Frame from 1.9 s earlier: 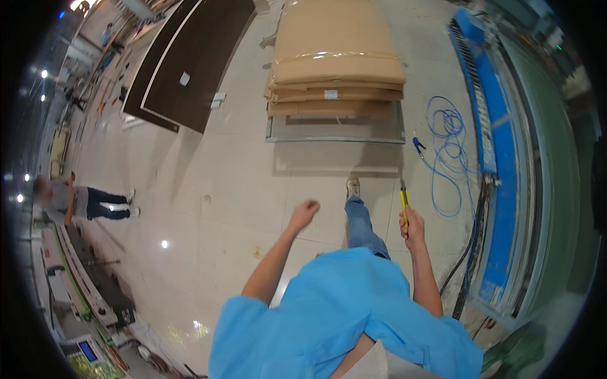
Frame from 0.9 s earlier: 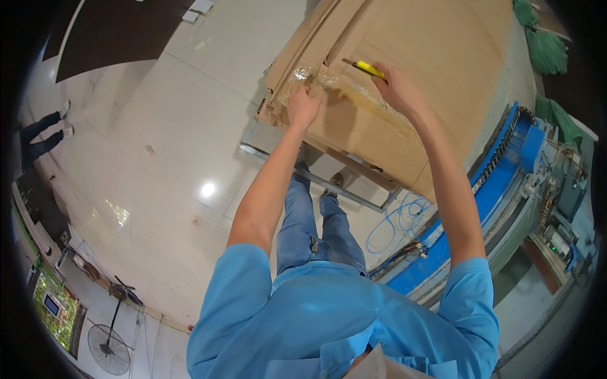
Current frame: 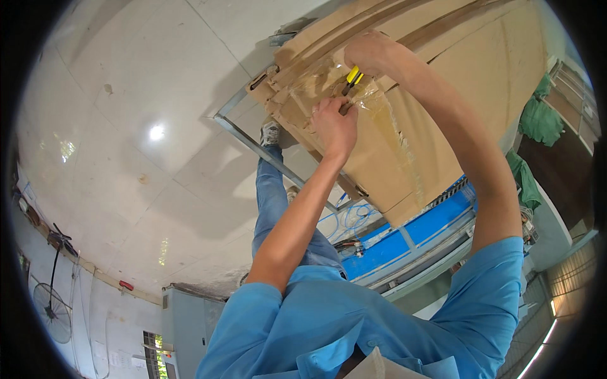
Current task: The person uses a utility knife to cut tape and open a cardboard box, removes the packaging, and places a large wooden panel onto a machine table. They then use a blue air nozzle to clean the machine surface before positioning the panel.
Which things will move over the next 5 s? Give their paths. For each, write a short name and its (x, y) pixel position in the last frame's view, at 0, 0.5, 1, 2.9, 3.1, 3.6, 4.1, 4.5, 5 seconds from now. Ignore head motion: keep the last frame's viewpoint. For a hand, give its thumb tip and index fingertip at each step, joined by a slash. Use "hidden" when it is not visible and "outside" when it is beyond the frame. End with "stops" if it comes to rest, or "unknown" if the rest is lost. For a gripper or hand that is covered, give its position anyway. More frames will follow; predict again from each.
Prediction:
yellow utility knife: (355, 74) (371, 60) (366, 69) (364, 78) (416, 85) (431, 213) (420, 219) (419, 202) (413, 201)
long flat cardboard box: (469, 95) (472, 95) (478, 87) (482, 87) (482, 90) (435, 114) (444, 112) (452, 107) (450, 124)
left hand: (353, 108)/(345, 102) (355, 106)/(349, 104) (357, 107)/(352, 102) (365, 127)/(361, 118) (360, 154)/(358, 138) (411, 177)/(386, 148) (398, 173)/(390, 157) (400, 176)/(397, 162) (410, 193)/(407, 180)
right hand: (368, 65)/(364, 65) (388, 54)/(378, 54) (381, 64)/(375, 63) (381, 70)/(370, 69) (434, 88)/(424, 82) (431, 215)/(432, 209) (418, 224)/(419, 219) (417, 207)/(418, 202) (412, 204)/(414, 199)

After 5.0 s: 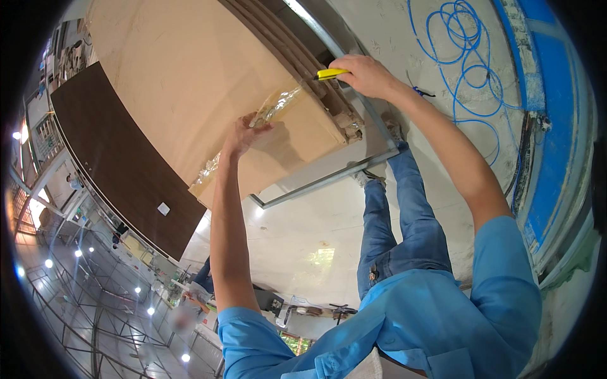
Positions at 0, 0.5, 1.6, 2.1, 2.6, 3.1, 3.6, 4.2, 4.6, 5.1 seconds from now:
yellow utility knife: (333, 73) (336, 83) (305, 73) (326, 69) (338, 94) (369, 99) (484, 177) (516, 60) hidden hidden
long flat cardboard box: (194, 76) (190, 60) (194, 86) (193, 84) (192, 80) (200, 101) (169, 44) stops
left hand: (271, 124)/(266, 119) (268, 127)/(263, 128) (275, 131)/(266, 126) (291, 121)/(281, 112) (302, 109)/(293, 106) (323, 141)/(316, 138) (393, 219)/(384, 209) (362, 136)/(365, 137) (356, 66)/(362, 69) outside
right hand: (339, 73)/(332, 66) (344, 83)/(336, 76) (322, 64)/(317, 65) (337, 59)/(330, 62) (341, 96)/(338, 90) (377, 110)/(375, 109) (483, 182)/(482, 179) (516, 69)/(515, 68) unknown

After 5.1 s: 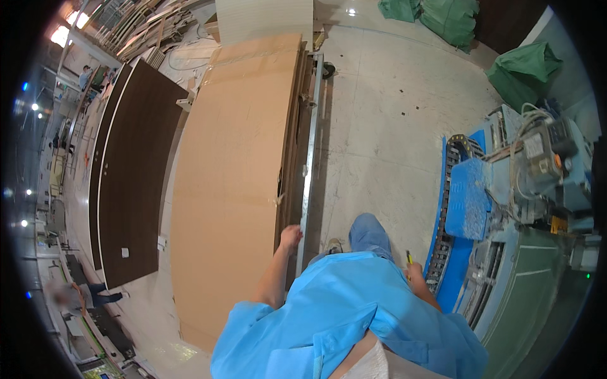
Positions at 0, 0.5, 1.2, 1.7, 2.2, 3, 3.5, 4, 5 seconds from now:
yellow utility knife: (410, 260) (392, 110) (300, 64) (314, 75) (375, 19) (256, 41) (248, 65) (213, 73) (209, 72)
long flat cardboard box: (232, 185) (232, 185) (232, 185) (250, 78) (247, 93) (254, 100) (248, 99) (238, 101) (226, 112)
left hand: (299, 227)/(299, 229) (294, 98)/(298, 102) (271, 60)/(277, 71) (274, 69)/(279, 74) (279, 72)/(280, 76) (277, 61)/(279, 64) (275, 47)/(277, 53) (237, 60)/(242, 65) (231, 59)/(234, 64)
right hand: (408, 263)/(407, 264) (390, 115)/(391, 117) (300, 64)/(299, 67) (317, 74)/(319, 77) (375, 21)/(377, 23) (256, 37)/(254, 40) (244, 62)/(245, 65) (208, 72)/(210, 74) (207, 68)/(208, 72)

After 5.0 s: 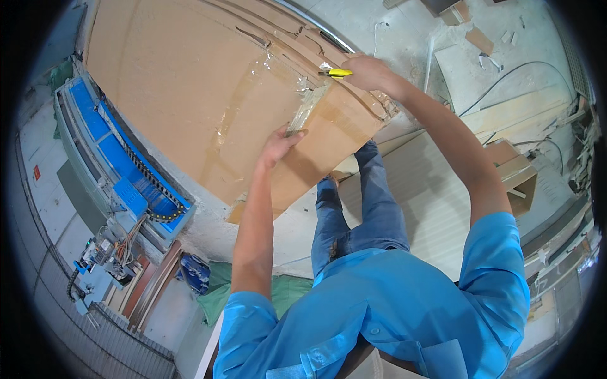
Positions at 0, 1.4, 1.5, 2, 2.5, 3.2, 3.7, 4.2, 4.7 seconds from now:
yellow utility knife: (340, 73) (394, 130) (398, 126) (381, 135) (396, 120) (319, 41) (336, 44) (286, 36) (303, 23)
long flat cardboard box: (180, 85) (244, 134) (242, 138) (198, 171) (178, 153) (181, 95) (188, 89) (180, 95) (181, 125)
left hand: (303, 135)/(301, 128) (372, 207)/(366, 189) (357, 211)/(350, 196) (315, 241)/(307, 227) (276, 244)/(275, 240) (262, 226)/(262, 220) (315, 83)/(315, 67) (321, 85)/(318, 65) (307, 96)/(301, 82)
right hand: (353, 75)/(349, 72) (387, 135)/(394, 126) (389, 132)/(396, 123) (372, 154)/(381, 148) (393, 128)/(407, 118) (310, 50)/(323, 45) (326, 47)/(332, 50) (297, 44)/(298, 39) (300, 34)/(311, 17)

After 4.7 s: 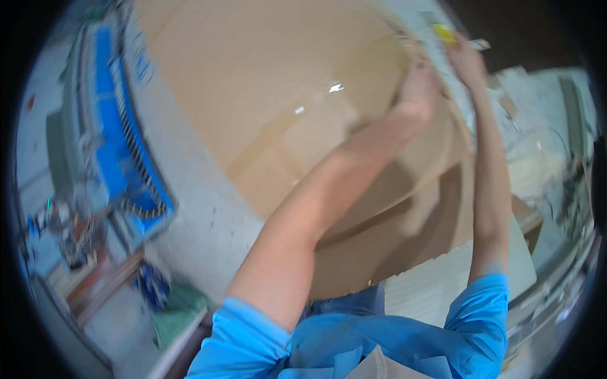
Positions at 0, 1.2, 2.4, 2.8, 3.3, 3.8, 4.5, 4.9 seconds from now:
yellow utility knife: (445, 35) (233, 225) (142, 67) (165, 28) outside outside outside outside
long flat cardboard box: (266, 66) (324, 3) (324, 3) (324, 3) outside outside outside outside
left hand: (433, 97)/(428, 83) (231, 311)/(232, 310) (137, 157)/(140, 158) (96, 67)/(101, 68) (107, 48)/(109, 50) outside unknown
right hand: (444, 41)/(448, 35) (233, 230)/(237, 222) (138, 73)/(146, 71) (161, 31)/(164, 31) outside outside outside outside

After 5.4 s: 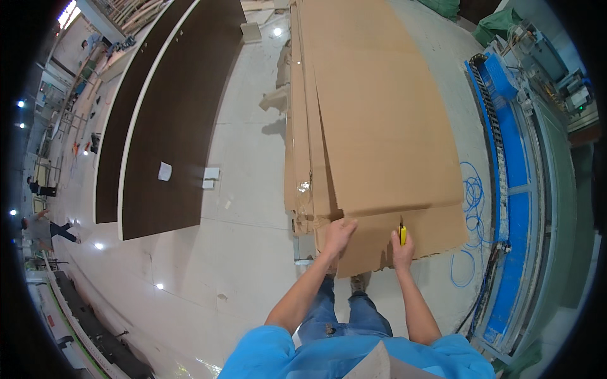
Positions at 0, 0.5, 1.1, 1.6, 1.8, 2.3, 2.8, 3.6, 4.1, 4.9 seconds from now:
yellow utility knife: (403, 236) (445, 143) (410, 201) (386, 202) (377, 184) (374, 194) (309, 79) (307, 74) (255, 178) (228, 323)
long flat cardboard box: (379, 109) (383, 87) (373, 101) (373, 101) (373, 101) (373, 101) (373, 101) (345, 91) (388, 99) (465, 132)
left hand: (357, 220)/(354, 222) (401, 166)/(401, 169) (359, 242)/(355, 233) (271, 273)/(274, 272) (207, 283)/(209, 284) (197, 197)/(198, 206) (303, 36)/(304, 40) (318, 38)/(318, 40) (354, 12)/(359, 18) (460, 90)/(459, 93)
right hand: (392, 232)/(396, 229) (442, 154)/(443, 146) (404, 208)/(405, 209) (380, 205)/(383, 206) (371, 185)/(372, 188) (367, 189)/(371, 194) (307, 77)/(313, 83) (302, 72)/(304, 79) (254, 173)/(247, 176) (228, 322)/(226, 316)

